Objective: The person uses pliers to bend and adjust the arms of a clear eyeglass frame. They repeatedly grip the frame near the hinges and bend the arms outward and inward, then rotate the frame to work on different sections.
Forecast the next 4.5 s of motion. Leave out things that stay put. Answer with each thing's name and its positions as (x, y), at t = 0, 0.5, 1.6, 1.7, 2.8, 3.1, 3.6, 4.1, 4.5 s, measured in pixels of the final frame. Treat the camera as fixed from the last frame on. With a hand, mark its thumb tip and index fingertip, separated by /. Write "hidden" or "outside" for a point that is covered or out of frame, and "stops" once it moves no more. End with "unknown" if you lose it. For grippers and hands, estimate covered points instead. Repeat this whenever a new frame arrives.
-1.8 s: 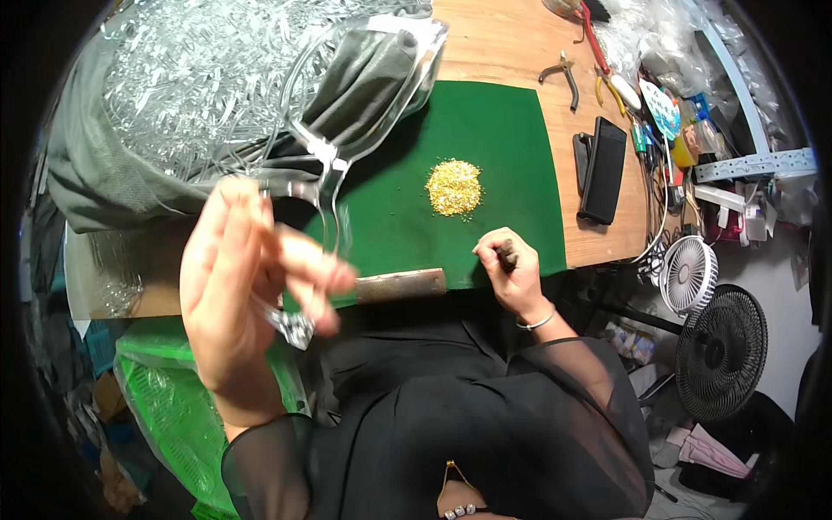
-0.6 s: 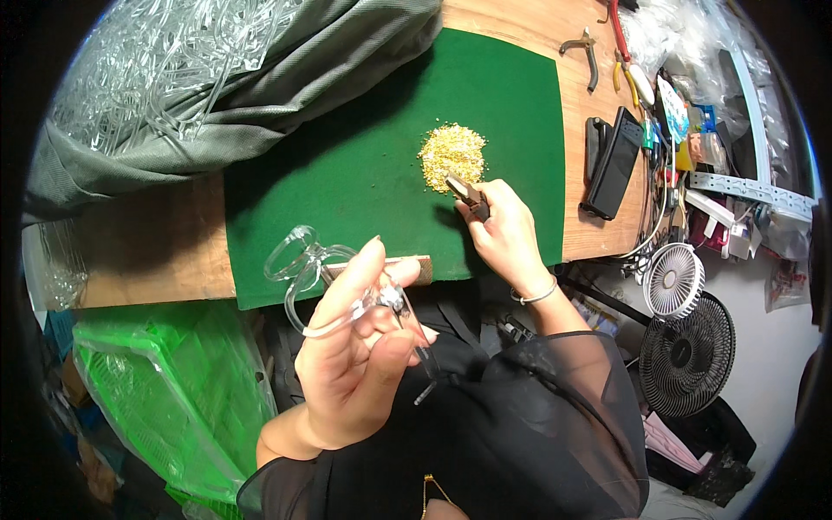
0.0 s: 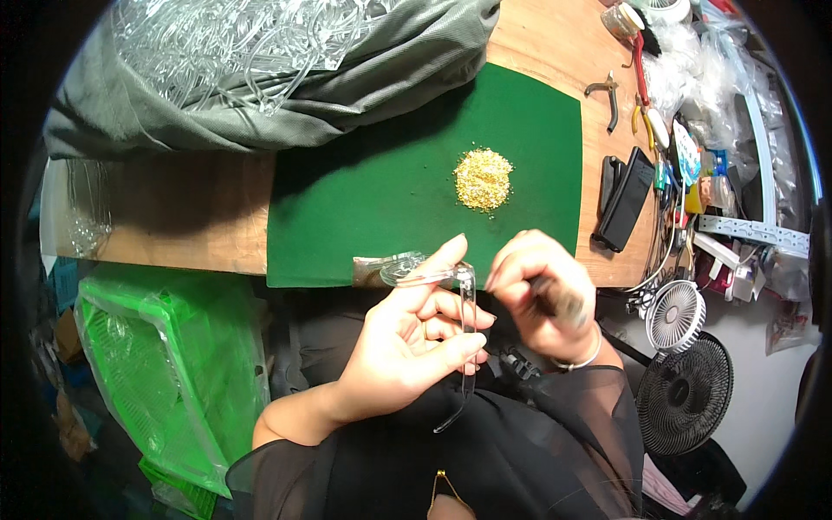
clear eyeglass frame: (413, 269) (412, 274) (424, 281) (420, 280) (425, 282) (420, 279) (407, 278) (417, 285) (418, 285)
brown pliers with padded jaws: (551, 295) (549, 333) (560, 325) (552, 316) (554, 308) (549, 304) (543, 312) (545, 301) (546, 303)
left hand: (474, 346)/(452, 242) (481, 367)/(462, 259) (481, 382)/(473, 274) (481, 379)/(472, 272) (493, 372)/(478, 267) (486, 370)/(471, 266) (485, 364)/(466, 260) (487, 372)/(474, 263) (481, 374)/(470, 269)
right hand: (483, 296)/(497, 284) (473, 338)/(483, 321) (484, 342)/(492, 327) (485, 340)/(490, 323) (492, 328)/(499, 317) (488, 322)/(493, 309) (479, 318)/(485, 306) (491, 325)/(495, 307) (490, 324)/(491, 307)

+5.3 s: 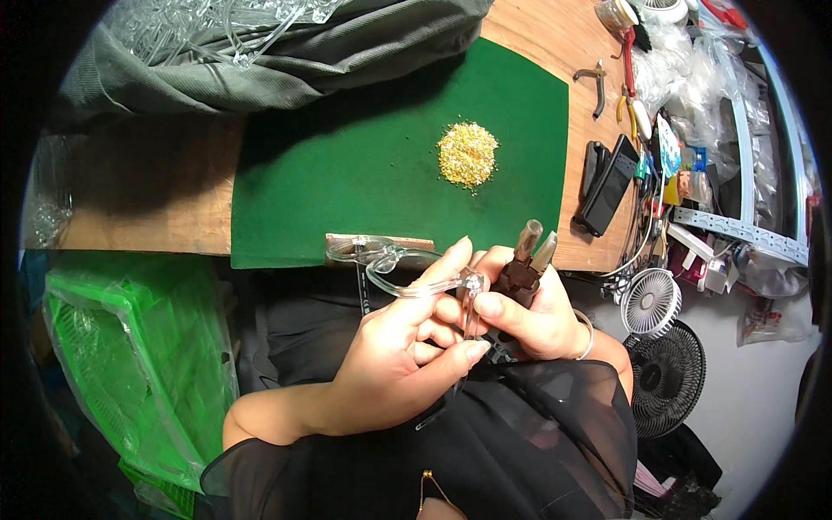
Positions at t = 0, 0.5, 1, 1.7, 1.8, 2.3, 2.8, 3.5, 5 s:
clear eyeglass frame: (390, 259) (389, 257) (396, 263) (394, 257) (395, 257) (400, 258) (402, 233) (411, 228) (423, 270)
brown pliers with padded jaws: (521, 277) (521, 282) (512, 269) (495, 321) (495, 319) (497, 319) (493, 316) (496, 327) (494, 259)
left hand: (471, 354)/(455, 243) (474, 355)/(456, 243) (473, 357)/(454, 243) (455, 350)/(434, 246) (457, 351)/(436, 245) (473, 347)/(454, 249) (456, 348)/(470, 262) (452, 350)/(500, 292) (455, 336)/(449, 250)
right hand: (478, 300)/(474, 295) (478, 302)/(476, 294) (478, 293)/(474, 298) (475, 347)/(476, 333) (476, 346)/(477, 329) (470, 341)/(492, 326) (490, 309)/(496, 283) (491, 303)/(500, 286) (485, 280)/(488, 257)

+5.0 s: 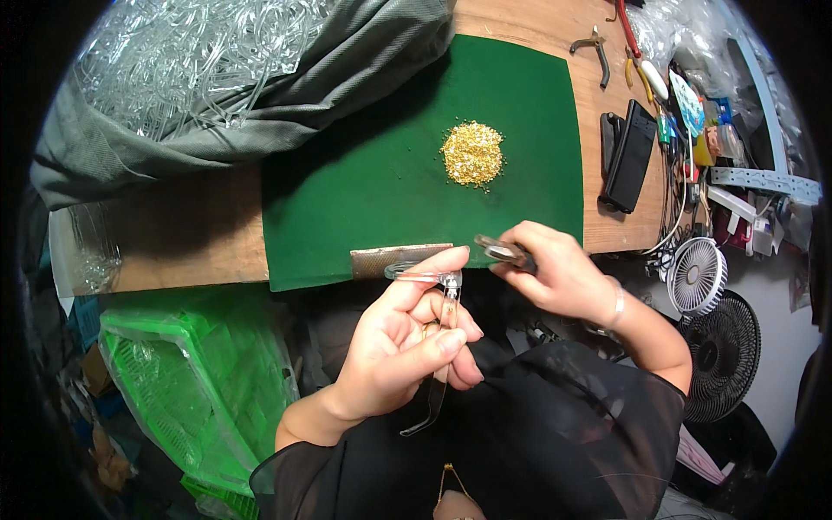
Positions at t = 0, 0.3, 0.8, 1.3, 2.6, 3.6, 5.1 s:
clear eyeglass frame: (422, 276) (409, 255) (364, 238) (361, 244) (377, 255) (401, 268) (407, 256)
brown pliers with padded jaws: (511, 253) (481, 238) (499, 193) (502, 188) (496, 176) (550, 317) (513, 324)
left hand: (454, 336)/(452, 252) (450, 344)/(453, 281) (448, 338)/(423, 256) (448, 321)/(386, 230) (461, 326)/(428, 233) (482, 355)/(458, 249) (469, 362)/(485, 290)
right hand: (504, 275)/(505, 252) (490, 251)/(483, 202) (497, 200)/(502, 189) (497, 198)/(500, 188) (486, 192)/(497, 181) (469, 317)/(477, 302) (511, 314)/(520, 295)

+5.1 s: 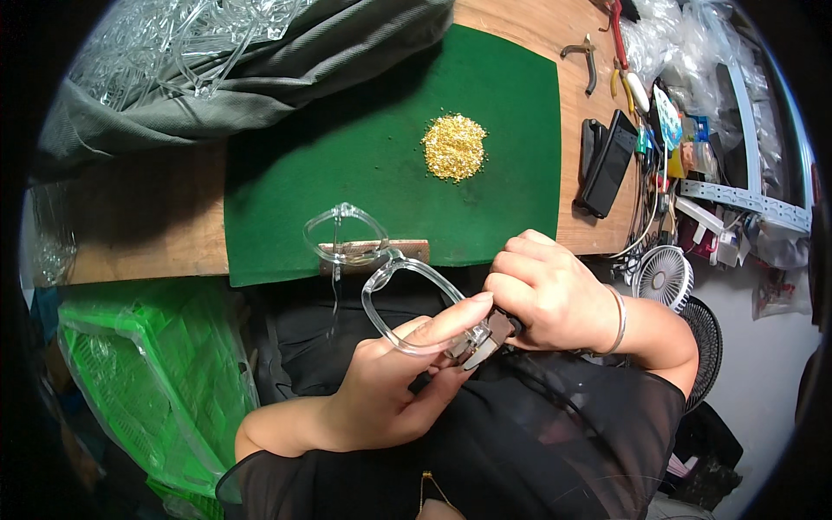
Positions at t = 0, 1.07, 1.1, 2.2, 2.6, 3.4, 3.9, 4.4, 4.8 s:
clear eyeglass frame: (389, 253) (404, 246) (403, 248) (329, 215) (338, 206) (396, 193) (408, 199) (410, 200) (417, 200)
brown pliers with padded jaws: (495, 328) (493, 326) (491, 325) (454, 236) (477, 190) (521, 240) (528, 307) (531, 312) (534, 326)
left hand: (452, 368)/(476, 294) (443, 358)/(482, 301) (447, 360)/(481, 302) (414, 339)/(405, 275) (426, 354)/(412, 321) (446, 315)/(341, 203) (449, 322)/(342, 217) (451, 327)/(345, 219) (451, 324)/(355, 224)
right hand: (492, 317)/(504, 299) (502, 313)/(510, 299) (500, 316)/(509, 300) (471, 238)/(463, 196) (471, 200)/(479, 190) (462, 262)/(471, 251) (450, 319)/(459, 307) (453, 329)/(462, 311) (453, 324)/(467, 312)

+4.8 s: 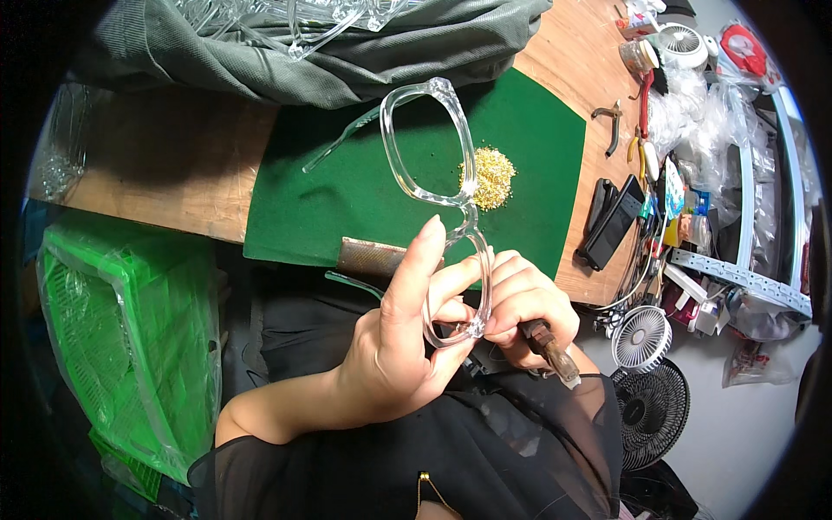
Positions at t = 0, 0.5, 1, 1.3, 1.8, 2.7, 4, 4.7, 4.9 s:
clear eyeglass frame: (468, 213) (463, 213) (448, 212) (449, 211) (457, 216) (444, 212) (448, 206) (480, 224) (480, 225)
brown pliers with padded jaws: (545, 343) (556, 337) (489, 331) (486, 327) (487, 332) (465, 329) (491, 228) (553, 338) (550, 335)
left hand: (463, 334)/(424, 218) (469, 343)/(406, 210) (454, 343)/(397, 204) (454, 338)/(403, 200) (453, 345)/(423, 211) (448, 344)/(396, 204) (458, 331)/(410, 204) (475, 343)/(439, 225) (477, 344)/(441, 227)
right hand: (470, 333)/(489, 322) (482, 345)/(495, 322) (473, 361)/(480, 336) (479, 350)/(498, 325) (472, 359)/(483, 336) (462, 354)/(479, 334) (481, 238)/(489, 227) (482, 346)/(490, 330) (480, 348)/(488, 330)

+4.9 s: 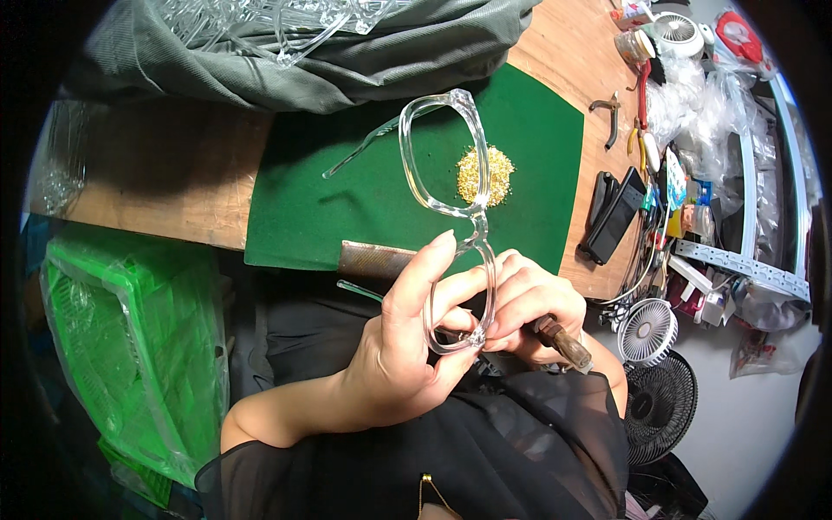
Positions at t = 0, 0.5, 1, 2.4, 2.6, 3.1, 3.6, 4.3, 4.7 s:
clear eyeglass frame: (478, 225) (481, 222) (469, 225) (470, 225) (504, 279) (543, 340) (529, 309) (488, 239) (445, 181)
brown pliers with padded jaws: (553, 334) (550, 333) (501, 336) (494, 335) (492, 342) (496, 348) (500, 353) (486, 330) (512, 254)
left hand: (480, 344)/(438, 228) (482, 344)/(435, 223) (469, 347)/(429, 221) (466, 352)/(437, 223) (462, 353)/(488, 287) (466, 378)/(503, 362) (461, 365)/(500, 341) (463, 353)/(447, 235) (459, 338)/(379, 169)
right hand: (482, 349)/(490, 331) (478, 352)/(491, 329) (480, 364)/(485, 343) (481, 363)/(491, 334) (488, 336)/(498, 312) (491, 324)/(494, 308) (491, 322)/(496, 315) (481, 328)/(490, 302) (484, 265)/(492, 257)

